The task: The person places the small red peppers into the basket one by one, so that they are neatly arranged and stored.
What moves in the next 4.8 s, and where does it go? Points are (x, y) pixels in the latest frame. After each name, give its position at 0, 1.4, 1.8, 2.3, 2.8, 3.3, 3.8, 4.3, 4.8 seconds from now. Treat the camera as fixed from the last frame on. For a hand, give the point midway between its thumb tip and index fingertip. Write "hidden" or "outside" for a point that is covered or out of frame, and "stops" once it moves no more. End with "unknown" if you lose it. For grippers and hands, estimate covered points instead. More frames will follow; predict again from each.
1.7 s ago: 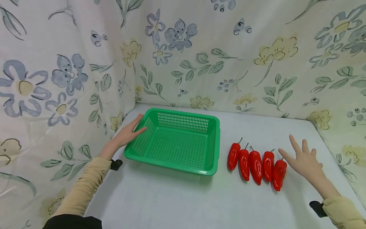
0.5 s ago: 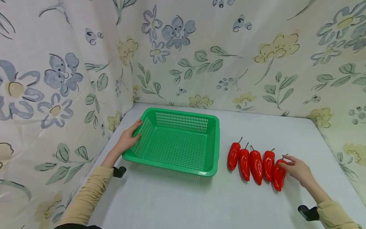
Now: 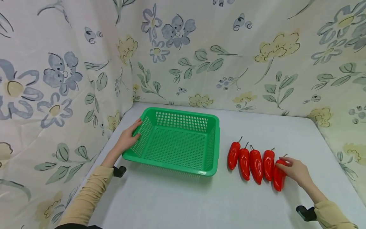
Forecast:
small red pepper: (279, 174) (257, 154) (232, 145) (204, 144) (183, 145) (171, 146) (160, 145) (154, 145) (153, 147)
right hand: (281, 163) (264, 139) (240, 131) (211, 130) (189, 133) (178, 135) (164, 134) (156, 134) (152, 141)

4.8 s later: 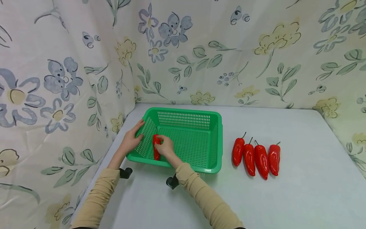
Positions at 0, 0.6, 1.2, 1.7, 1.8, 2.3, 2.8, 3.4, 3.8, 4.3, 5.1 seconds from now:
right hand: (155, 141) (155, 147) (161, 144) (171, 136) (174, 136) (193, 130) (214, 125) (253, 120) (275, 123) (280, 141) (274, 148)

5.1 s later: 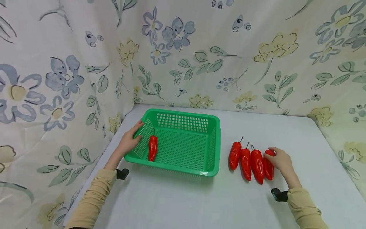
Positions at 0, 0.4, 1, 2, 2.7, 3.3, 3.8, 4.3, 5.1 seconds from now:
small red pepper: (269, 165) (269, 165) (274, 158) (271, 148) (249, 143) (221, 142) (199, 143) (182, 145) (166, 145)
right hand: (270, 154) (272, 154) (276, 145) (278, 132) (255, 128) (225, 127) (204, 129) (186, 132) (169, 134)

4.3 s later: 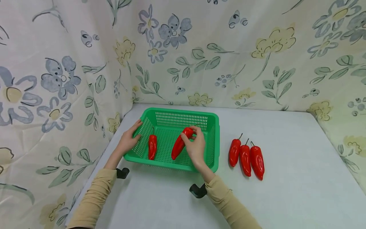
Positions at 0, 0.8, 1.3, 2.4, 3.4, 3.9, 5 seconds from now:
small red pepper: (181, 142) (164, 144) (161, 146) (165, 149) stops
right hand: (185, 130) (168, 132) (162, 135) (165, 142) (197, 131) (218, 129) (260, 134)

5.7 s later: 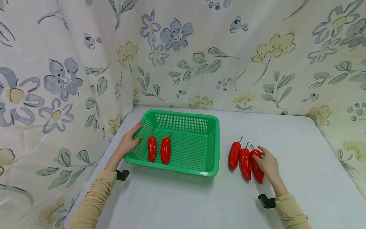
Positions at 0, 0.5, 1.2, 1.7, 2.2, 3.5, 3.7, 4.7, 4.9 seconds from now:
small red pepper: (257, 166) (257, 166) (263, 166) (264, 157) (262, 150) (214, 140) (204, 140) (179, 145) (176, 146)
right hand: (257, 153) (257, 154) (264, 154) (269, 143) (268, 136) (218, 125) (208, 126) (182, 133) (180, 135)

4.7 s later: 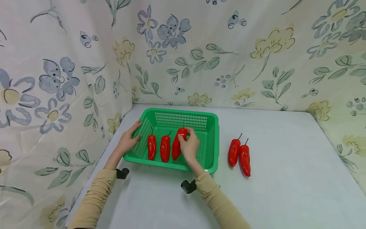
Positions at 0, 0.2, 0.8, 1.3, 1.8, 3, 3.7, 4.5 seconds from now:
small red pepper: (178, 143) (175, 144) (171, 149) stops
right hand: (181, 131) (179, 133) (175, 143) (178, 145) (181, 138) (232, 131) (249, 138) (244, 149)

